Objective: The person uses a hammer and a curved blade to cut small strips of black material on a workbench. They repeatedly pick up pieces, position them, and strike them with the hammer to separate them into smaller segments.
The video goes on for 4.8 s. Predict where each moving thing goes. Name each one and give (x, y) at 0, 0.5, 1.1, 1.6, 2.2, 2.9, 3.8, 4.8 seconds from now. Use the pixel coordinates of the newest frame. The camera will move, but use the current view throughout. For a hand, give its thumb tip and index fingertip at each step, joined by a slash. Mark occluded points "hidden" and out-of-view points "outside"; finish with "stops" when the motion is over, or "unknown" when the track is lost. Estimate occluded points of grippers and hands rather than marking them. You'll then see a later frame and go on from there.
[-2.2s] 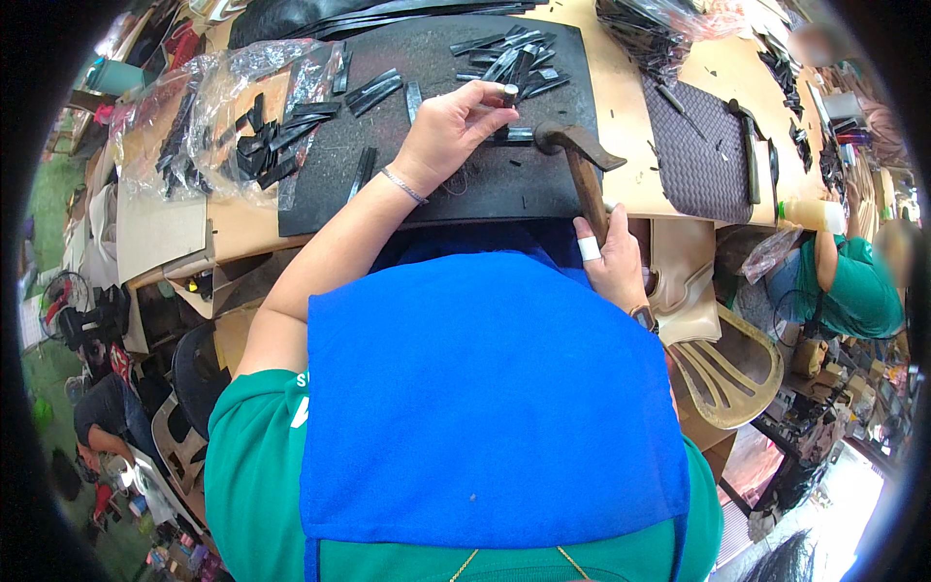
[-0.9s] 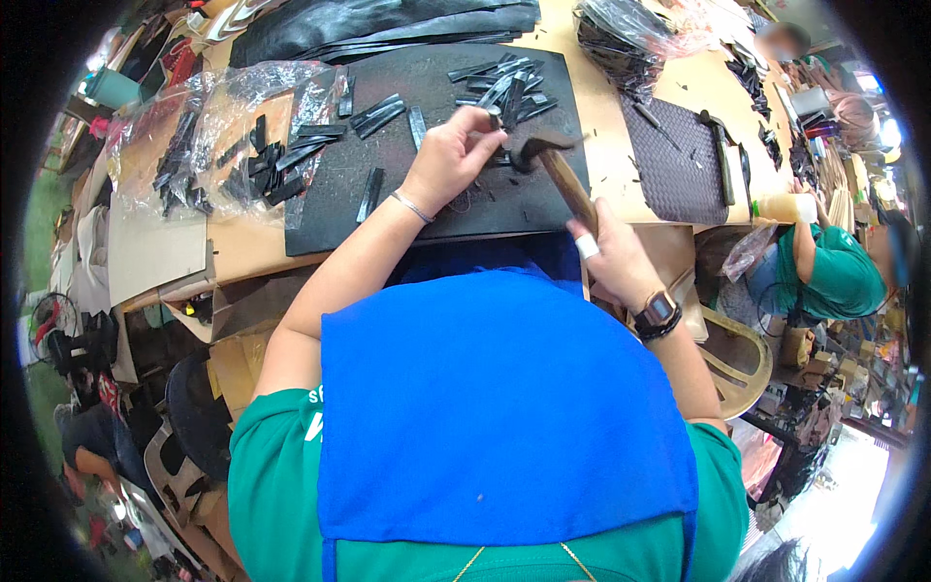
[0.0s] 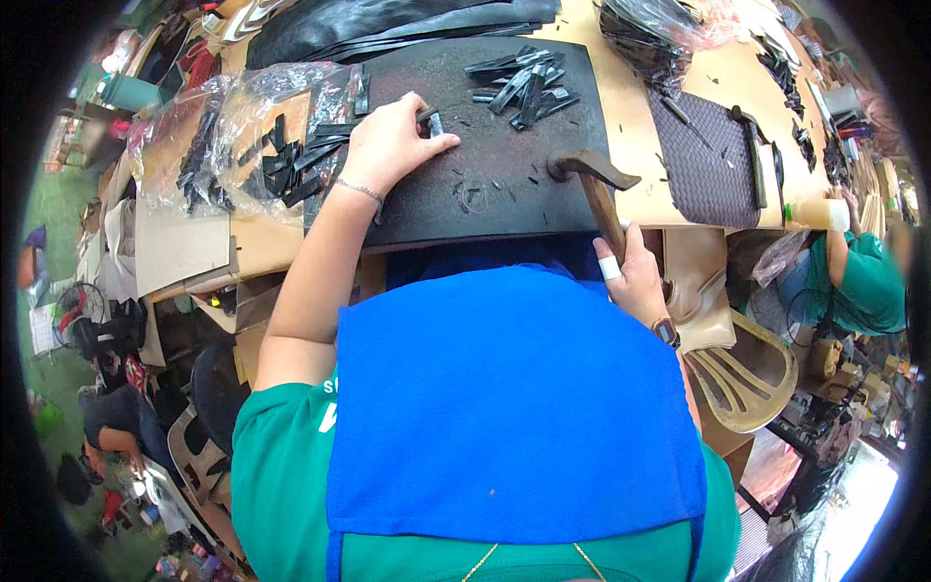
wooden-handled hammer: (601, 201) (593, 196) (594, 196) (595, 199) (607, 173) (625, 110) (603, 197) (600, 197)
small metal punch blade: (426, 115) (495, 136) (486, 117) (492, 124) (504, 119) (519, 122) (479, 105) (494, 133)
short black strip: (435, 127) (516, 146) (510, 147) (510, 147) (510, 147) (510, 147) hidden hidden
short black strip: (392, 107) (392, 107) (392, 107) (392, 107) (392, 107) (392, 107) (392, 107) (512, 147)
left hand: (451, 133)/(418, 120) (498, 141)/(492, 130) (489, 116)/(487, 99) (498, 123)/(494, 104) (509, 132)/(504, 116) (520, 138)/(510, 124) (500, 115)/(490, 103) (508, 140)/(499, 127)
right hand: (598, 242)/(613, 229) (594, 239)/(613, 231) (592, 240)/(612, 227) (593, 240)/(613, 227) (615, 226)/(625, 219) (609, 182)/(618, 165) (601, 241)/(620, 238) (598, 236)/(616, 225)

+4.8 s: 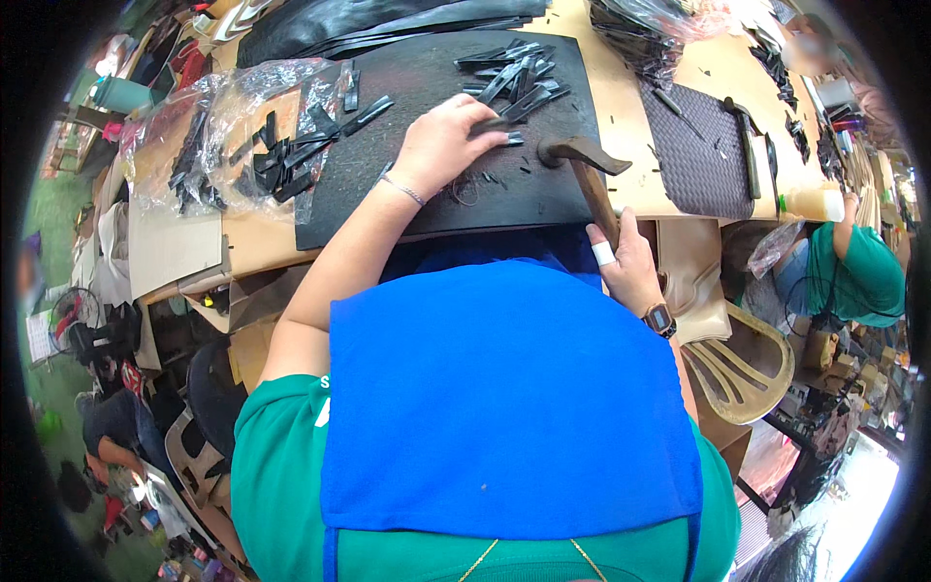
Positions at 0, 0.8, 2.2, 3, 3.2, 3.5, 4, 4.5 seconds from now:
wooden-handled hammer: (594, 189) (594, 188) (604, 169) (585, 123) (577, 163) (579, 175) (594, 191) (492, 204)
small metal punch blade: (486, 127) (486, 118) (505, 113) (508, 118) (495, 107) (471, 130) (438, 77) (371, 171)
short black strip: (503, 140) (501, 140) (501, 140) (501, 140) (501, 140) (498, 141) (483, 92) hidden
left hand: (499, 133)/(491, 120) (487, 113)/(479, 100) (506, 130)/(505, 112) (508, 132)/(502, 119) (491, 111)/(493, 106) (480, 134)/(470, 125) (462, 102)/(435, 86) (373, 179)/(359, 170)
right hand: (591, 228)/(610, 217) (592, 228)/(610, 216) (610, 219)/(623, 218) (596, 189)/(612, 171) (586, 210)/(603, 193) (584, 221)/(601, 210) (592, 234)/(610, 226) (523, 247)/(531, 221)

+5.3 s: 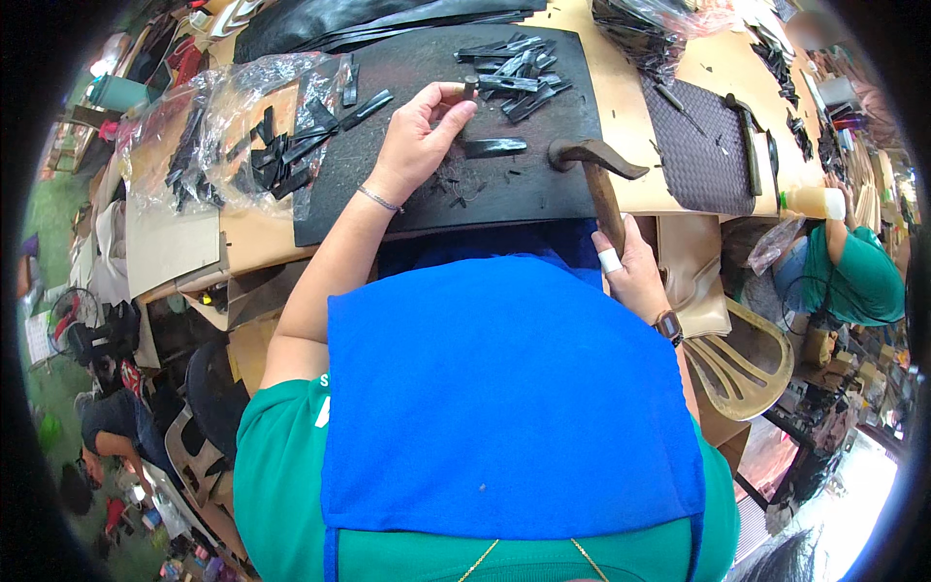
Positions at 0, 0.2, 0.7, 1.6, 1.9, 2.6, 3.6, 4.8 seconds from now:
wooden-handled hammer: (601, 189) (601, 188) (601, 189) (688, 68) (588, 129) (638, 162) (681, 164) (681, 164)
small metal punch blade: (468, 99) (481, 117) (488, 120) (507, 121) (505, 125) (474, 126) (157, 233) (178, 232)
short black strip: (495, 147) (495, 147) (495, 147) (495, 147) (495, 147) (508, 130) (533, 118) hidden
left hand: (468, 106)/(472, 97) (482, 119)/(478, 105) (493, 126)/(488, 108) (506, 140)/(501, 120) (505, 137)/(496, 121) (491, 132)/(482, 122) (163, 216)/(172, 208) (183, 221)/(181, 233)
right hand: (596, 236)/(606, 223) (596, 235)/(608, 221) (596, 234)/(607, 222) (660, 163)/(657, 127) (597, 199)/(611, 184) (630, 203)/(644, 196) (450, 232)/(469, 148) (359, 105)/(356, 58)

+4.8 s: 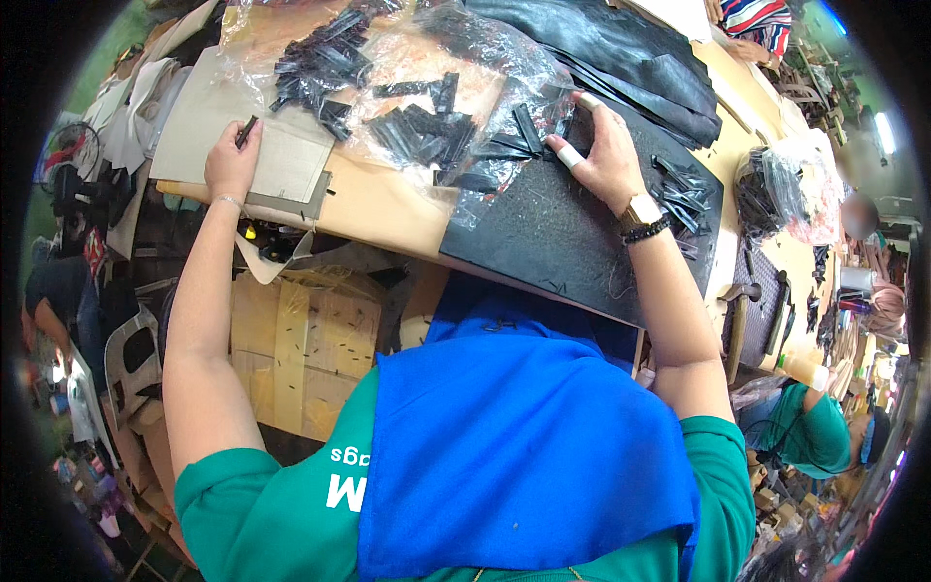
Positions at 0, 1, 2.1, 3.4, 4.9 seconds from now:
wooden-handled hammer: (739, 320) (739, 320) (739, 320) (739, 320) (690, 327)
small metal punch blade: (246, 131) (249, 132) (253, 144) (191, 68) (628, 246)
bunch of black strips: (323, 61) (323, 61) (293, 76) (552, 171) (567, 162)
clear plastic bag: (404, 87) (404, 87) (371, 73) (374, 52) (374, 52)
left hand: (260, 122)/(247, 133) (263, 124)/(251, 133) (265, 138)/(255, 134) (209, 46)/(197, 58) (642, 259)/(638, 242)
right hand: (552, 140)/(575, 96) (516, 171)/(515, 139) (318, 103)/(312, 52) (549, 223)/(564, 120) (681, 347)/(690, 343)

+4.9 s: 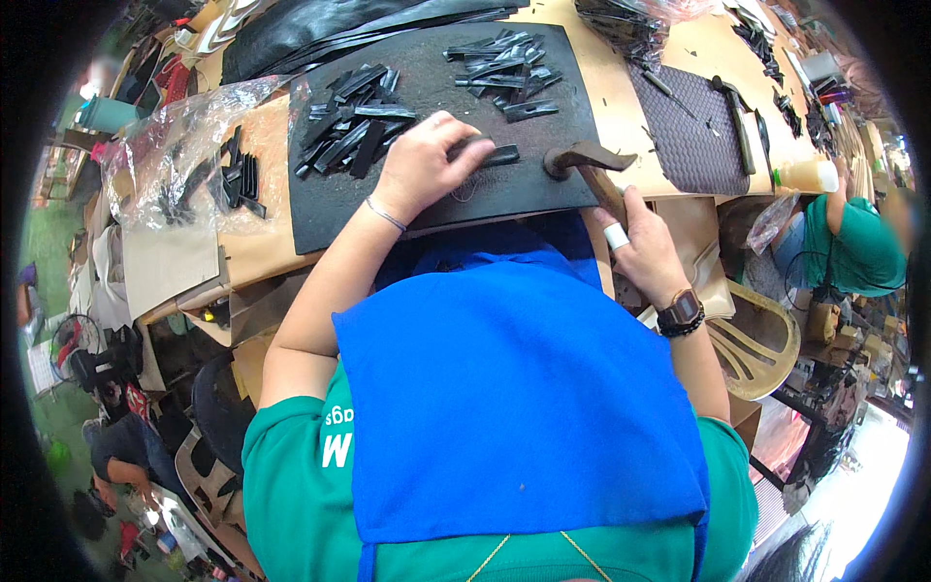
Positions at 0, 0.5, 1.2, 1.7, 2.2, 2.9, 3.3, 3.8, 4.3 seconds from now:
wooden-handled hammer: (599, 183) (599, 189) (600, 189) (601, 160) (861, 120) (566, 165) (589, 182) (567, 149) (637, 158)
small metal punch blade: (465, 145) (466, 119) (481, 130) (496, 127) (505, 129) (476, 115) (473, 154) (510, 168) (569, 157)
short black strip: (495, 157) (488, 159) (488, 159) (488, 159) (488, 159) (488, 159) (494, 163) (531, 175) (583, 173)
left hand: (486, 148)/(476, 135) (465, 125)/(465, 106) (483, 139)/(484, 118) (493, 149)/(495, 123) (502, 153)/(500, 129) (478, 125)/(473, 117) (482, 168)/(472, 149) (526, 185)/(524, 184) (551, 151)/(546, 139)
right hand: (603, 210)/(618, 200) (594, 219)/(612, 207) (593, 218)/(611, 206) (602, 194)/(617, 186) (750, 116)/(709, 68) (572, 200)/(585, 181) (582, 210)/(595, 189) (537, 191)/(558, 153) (602, 198)/(623, 175)

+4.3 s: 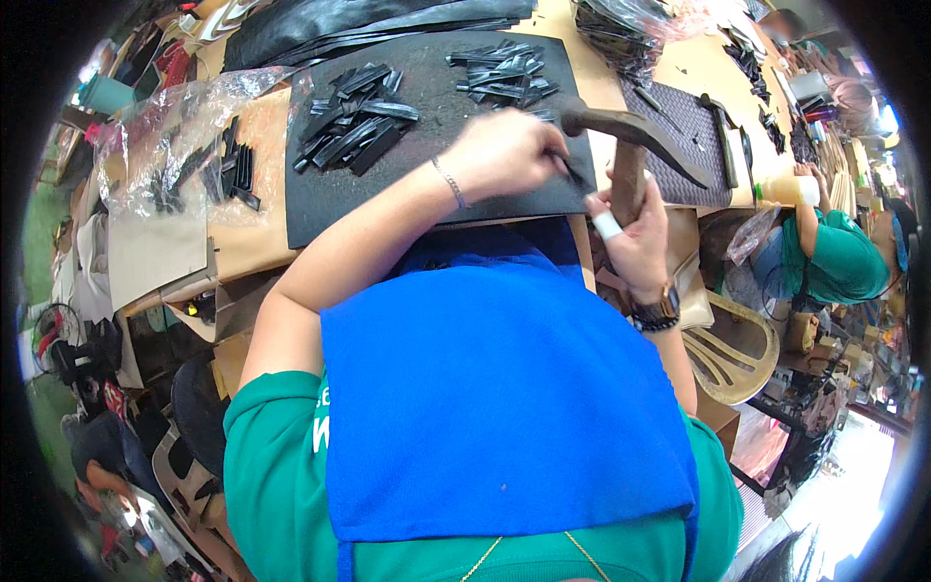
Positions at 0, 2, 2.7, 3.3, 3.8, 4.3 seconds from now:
wooden-handled hammer: (628, 167) (597, 192) (597, 192) (621, 148) (759, 90) (562, 173)
small metal punch blade: (561, 164) (472, 122) (483, 126) (498, 131) (505, 125) (483, 116)
left hand: (545, 158)/(540, 146) (469, 124)/(475, 110) (490, 135)/(486, 119) (499, 149)/(492, 132) (509, 152)/(496, 136) (489, 124)/(485, 122)
right hand: (592, 204)/(613, 183) (580, 214)/(597, 203) (580, 214)/(596, 202) (619, 173)/(625, 153) (637, 117)/(632, 90) (558, 203)/(574, 185)

